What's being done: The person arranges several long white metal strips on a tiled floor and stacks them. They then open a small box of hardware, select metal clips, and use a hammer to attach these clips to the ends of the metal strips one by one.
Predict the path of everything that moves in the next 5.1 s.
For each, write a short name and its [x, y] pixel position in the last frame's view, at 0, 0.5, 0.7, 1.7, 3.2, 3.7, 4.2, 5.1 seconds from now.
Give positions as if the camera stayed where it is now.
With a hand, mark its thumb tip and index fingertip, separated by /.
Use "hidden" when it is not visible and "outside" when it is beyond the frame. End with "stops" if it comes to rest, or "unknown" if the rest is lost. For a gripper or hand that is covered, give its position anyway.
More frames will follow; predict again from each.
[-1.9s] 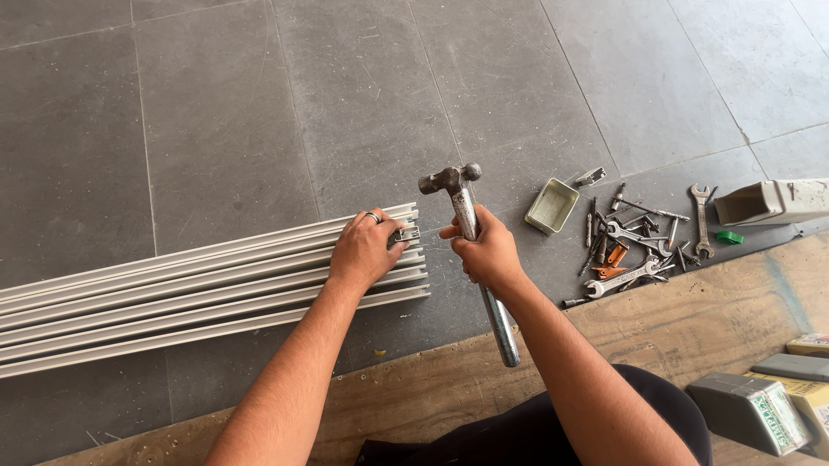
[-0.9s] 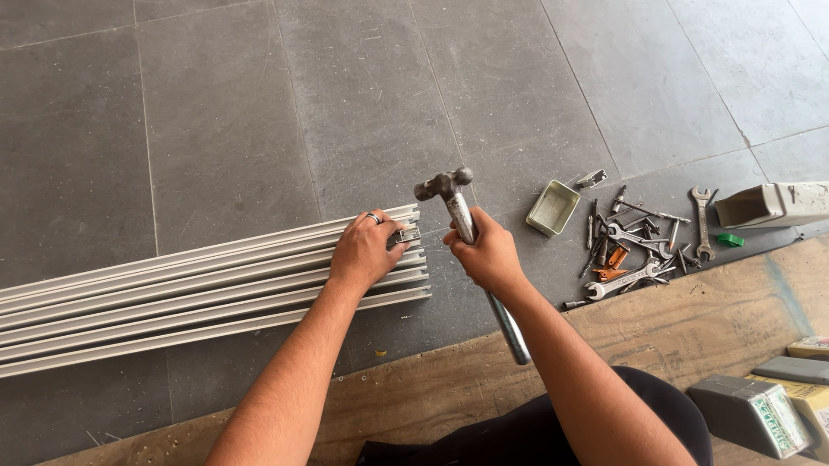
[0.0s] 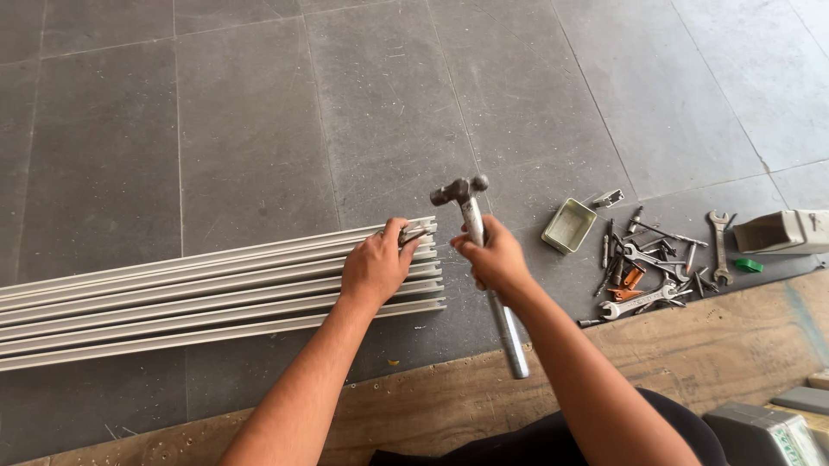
ball-peen hammer: [482, 252] [463, 240] [464, 241] [492, 246] [478, 239] [489, 224] stops
small metal clip: [414, 234] [409, 231] [417, 229] [424, 232] [426, 235] [414, 239] [422, 218] [424, 216]
left hand: [414, 243]/[401, 229] [411, 244]/[396, 231] [417, 244]/[406, 226] [421, 247]/[413, 232] [425, 246]/[419, 232] [424, 247]/[418, 228] [421, 230]/[416, 213] [424, 230]/[420, 215]
right hand: [458, 241]/[463, 231] [438, 240]/[452, 222] [441, 239]/[454, 222] [467, 240]/[476, 227] [462, 234]/[475, 230] [474, 218]/[487, 216] [476, 222]/[490, 225] [475, 222]/[488, 229]

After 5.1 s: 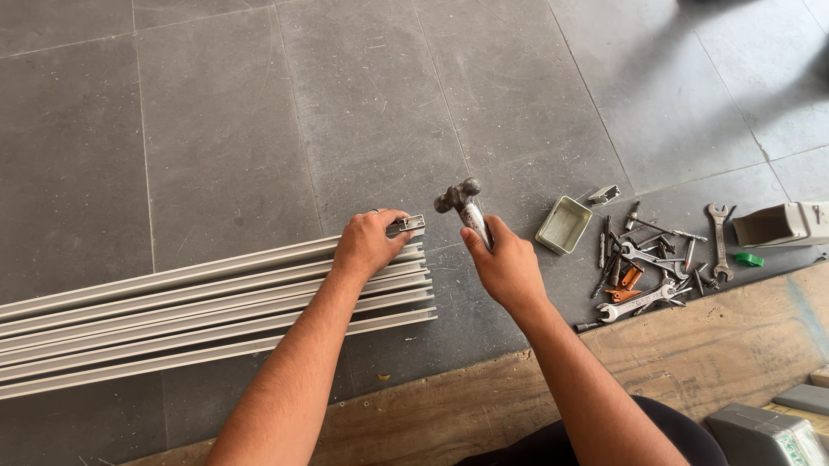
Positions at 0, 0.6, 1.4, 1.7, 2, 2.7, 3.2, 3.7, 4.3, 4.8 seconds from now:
ball-peen hammer: [483, 238] [475, 232] [495, 279] stops
small metal clip: [411, 224] [412, 226] [419, 266] [467, 271] [465, 280] stops
bundle of long white metal strips: [218, 312] [218, 312] [218, 312] [218, 312] [159, 323] [157, 322] [181, 332] [186, 322] [106, 133] outside
left hand: [411, 236]/[407, 220] [414, 237]/[410, 220] [427, 276]/[420, 241] [325, 330]/[300, 223] [272, 353]/[258, 248] [134, 360]/[168, 272] [145, 380]/[169, 287] [143, 380]/[171, 283] [3, 302]/outside unknown
right hand: [465, 230]/[479, 236] [463, 234]/[478, 216] [440, 275]/[432, 256] [465, 269]/[469, 242] [386, 353]/[364, 274] [393, 322]/[367, 240] [409, 327]/[373, 243] [400, 317]/[340, 243] [293, 205]/[246, 51] [45, 391]/[14, 228]

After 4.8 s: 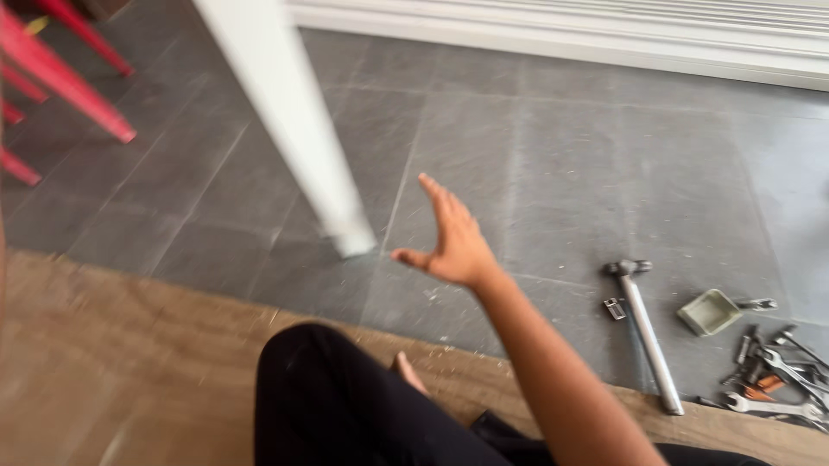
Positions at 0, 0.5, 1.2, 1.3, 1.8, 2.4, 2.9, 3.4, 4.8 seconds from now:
bundle of long white metal strips: [370, 190] [283, 234] [334, 290] [336, 287] [359, 276] [374, 276] [361, 276] [353, 276] [372, 286]
right hand: [397, 258]/[429, 175] [476, 291]/[487, 256] [493, 336]/[460, 271] [492, 335]/[458, 267] [600, 289]/[617, 274] [565, 311]/[568, 296] [581, 289]/[581, 276] [534, 285]/[535, 272] [542, 325]/[544, 333]

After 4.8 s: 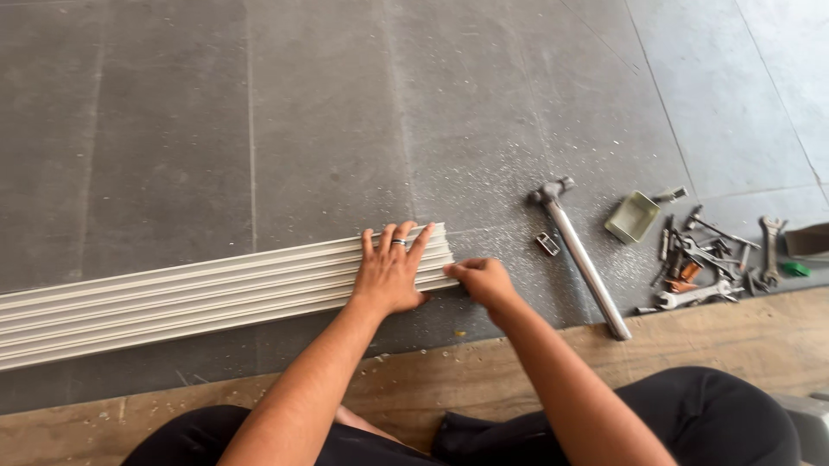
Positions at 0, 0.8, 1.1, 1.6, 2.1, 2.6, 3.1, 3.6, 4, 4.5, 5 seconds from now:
ball-peen hammer: [575, 246] [575, 246] [575, 246] [575, 246] [575, 246] [561, 253] [549, 260] [547, 258] [554, 258] [547, 277] [553, 294]
small metal clip: [548, 245] [526, 254] [473, 291] [461, 282] [465, 297] [464, 299] [469, 296] stops
bundle of long white metal strips: [225, 293] [239, 282] stops
left hand: [425, 304]/[426, 223] [457, 295]/[448, 245] [466, 306]/[451, 270] [457, 291]/[447, 273] [453, 304]/[448, 285] [457, 307]/[448, 286] [459, 304]/[452, 287] stops
right hand: [447, 271]/[451, 275] [513, 260]/[516, 243] [471, 293]/[465, 275] [468, 292]/[471, 286] [511, 260]/[513, 246] [542, 254]/[556, 240] [529, 260]/[540, 248] [529, 262]/[539, 246] [527, 257]/[540, 253] [506, 280]/[528, 283] [512, 296]/[532, 295]

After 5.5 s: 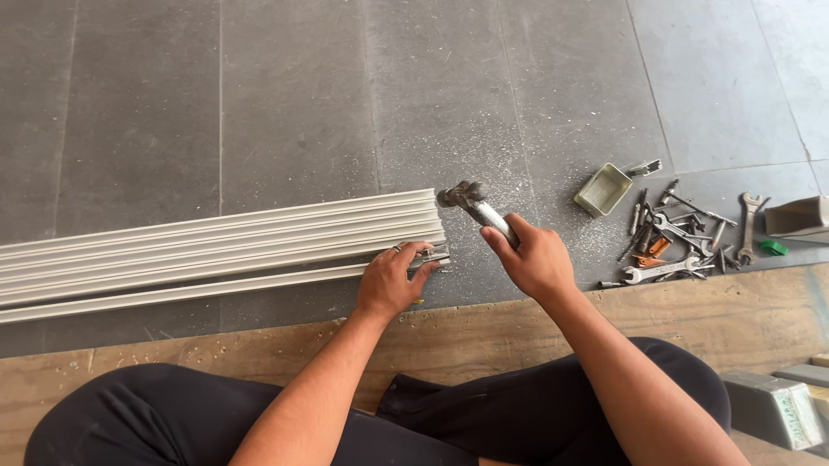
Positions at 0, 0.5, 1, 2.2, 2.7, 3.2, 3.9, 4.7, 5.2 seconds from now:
ball-peen hammer: [505, 232] [510, 227] [512, 230] [519, 237] [519, 235] [519, 233] [520, 233] [542, 259] [515, 225]
small metal clip: [431, 255] [423, 239] [421, 242] [441, 244] stops
long white metal strip: [223, 287] [248, 295] stops
left hand: [440, 265]/[428, 244] [427, 247]/[411, 230] [419, 253]/[408, 232] [431, 257]/[428, 236] [439, 256]/[431, 236] [444, 258]/[434, 239] [443, 258]/[435, 239] [443, 257]/[436, 243] [443, 253]/[435, 235]
right hand: [484, 229]/[505, 245] [486, 224]/[507, 242] [486, 227]/[507, 245] [485, 233]/[509, 248] [484, 232]/[507, 246] [483, 230]/[507, 247] [485, 229]/[509, 247] [495, 249]/[524, 260] [491, 220]/[511, 241]

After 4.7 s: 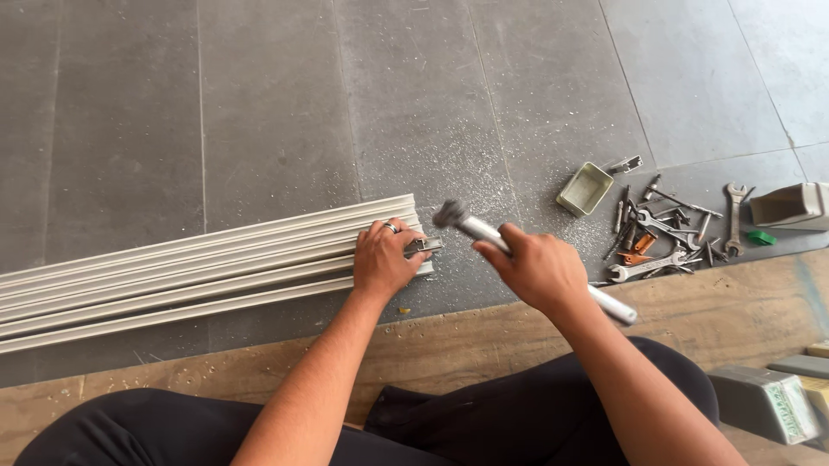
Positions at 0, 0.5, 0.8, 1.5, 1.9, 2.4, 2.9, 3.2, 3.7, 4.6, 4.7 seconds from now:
ball-peen hammer: [516, 251] [491, 220] [495, 217] [492, 217] [493, 219] [495, 220] [492, 221] [482, 235] [491, 218] stops
small metal clip: [426, 245] [426, 240] [415, 242] [407, 228] [417, 231] [416, 231] [416, 231] [418, 229] [420, 243] [421, 225] [426, 235]
long white metal strip: [215, 287] [216, 291] [217, 303] [223, 309] stops
long white metal strip: hidden hidden hidden [207, 271] [209, 272] [215, 270] [214, 270] [209, 266] [201, 280] [222, 301] [222, 301]
left hand: [428, 256]/[419, 242] [427, 252]/[418, 234] [417, 251]/[404, 242] [412, 240]/[401, 224] [418, 246]/[410, 225] [419, 245]/[409, 226] [418, 245]/[409, 226] [418, 243]/[409, 227] [410, 245]/[405, 233] [424, 237]/[417, 217] [424, 242]/[417, 224]
right hand: [475, 244]/[506, 253] [471, 215]/[493, 235] [475, 211]/[497, 236] [473, 213]/[492, 237] [473, 215]/[493, 240] [474, 215]/[494, 240] [469, 219]/[491, 238] [456, 239]/[481, 245] [473, 218]/[499, 238] stops

